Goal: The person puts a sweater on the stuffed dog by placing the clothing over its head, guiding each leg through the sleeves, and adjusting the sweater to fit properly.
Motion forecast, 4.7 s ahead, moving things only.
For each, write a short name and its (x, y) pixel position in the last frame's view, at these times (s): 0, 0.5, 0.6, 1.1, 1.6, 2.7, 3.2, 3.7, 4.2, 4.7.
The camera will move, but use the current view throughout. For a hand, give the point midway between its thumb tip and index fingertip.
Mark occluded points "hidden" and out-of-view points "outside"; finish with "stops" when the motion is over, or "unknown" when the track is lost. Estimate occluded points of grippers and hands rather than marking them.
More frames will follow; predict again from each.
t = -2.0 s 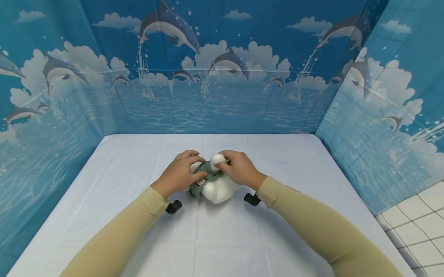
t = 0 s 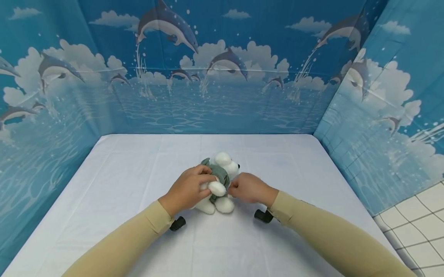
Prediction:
green dog sweater: (219, 175) (218, 178) (217, 176) (219, 178) (219, 178) (213, 184) stops
right hand: (236, 194) (224, 176) (227, 176) (230, 179) (229, 171) (223, 189) (224, 187) (221, 192) (223, 189) (225, 187)

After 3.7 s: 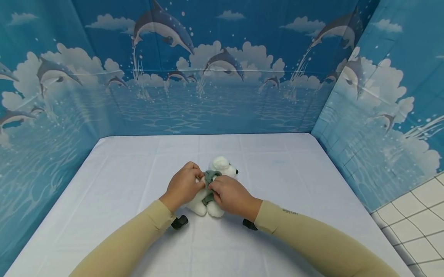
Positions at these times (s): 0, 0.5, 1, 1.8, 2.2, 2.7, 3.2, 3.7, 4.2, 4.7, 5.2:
left hand: (211, 181) (213, 179) (214, 178) (214, 179) (213, 180) (212, 185) (220, 172) (219, 177) (215, 175) (215, 170) (214, 164)
right hand: (218, 191) (220, 189) (222, 187) (223, 179) (223, 183) (222, 186) (221, 184) (222, 185) (222, 185) (219, 183) (214, 191)

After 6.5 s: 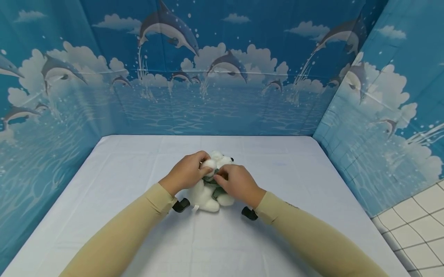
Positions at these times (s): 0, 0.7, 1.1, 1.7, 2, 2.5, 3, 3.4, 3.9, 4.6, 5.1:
white stuffed dog: (210, 185) (215, 186) (217, 181) (221, 186) (221, 186) (222, 189) (223, 191) (223, 190) (221, 192) stops
green dog sweater: (214, 185) (218, 186) (218, 177) (223, 186) (223, 186) (225, 187) (225, 190) (224, 190) (221, 190) stops
left hand: (218, 168) (214, 187) (213, 182) (223, 194) (222, 194) (222, 199) (223, 204) (220, 193) (219, 191) (218, 189) (211, 194)
right hand: (221, 179) (223, 172) (230, 173) (232, 179) (236, 178) (231, 173) (233, 177) (236, 174) (232, 187) (232, 185) (234, 181)

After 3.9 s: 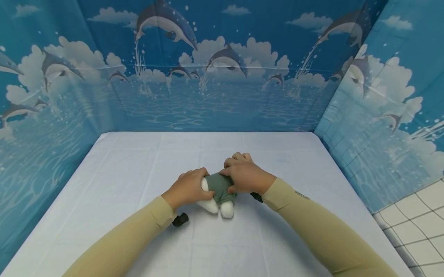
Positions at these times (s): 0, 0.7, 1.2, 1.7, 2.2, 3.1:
white stuffed dog: (220, 189) (220, 189) (219, 189) (214, 185) (216, 182) (217, 171)
green dog sweater: (220, 187) (220, 188) (217, 187) (209, 186) (211, 185) (219, 183)
left hand: (218, 188) (218, 186) (210, 191) (205, 183) (225, 179) (214, 155)
right hand: (231, 184) (232, 182) (234, 177) (241, 155) (239, 158) (232, 151)

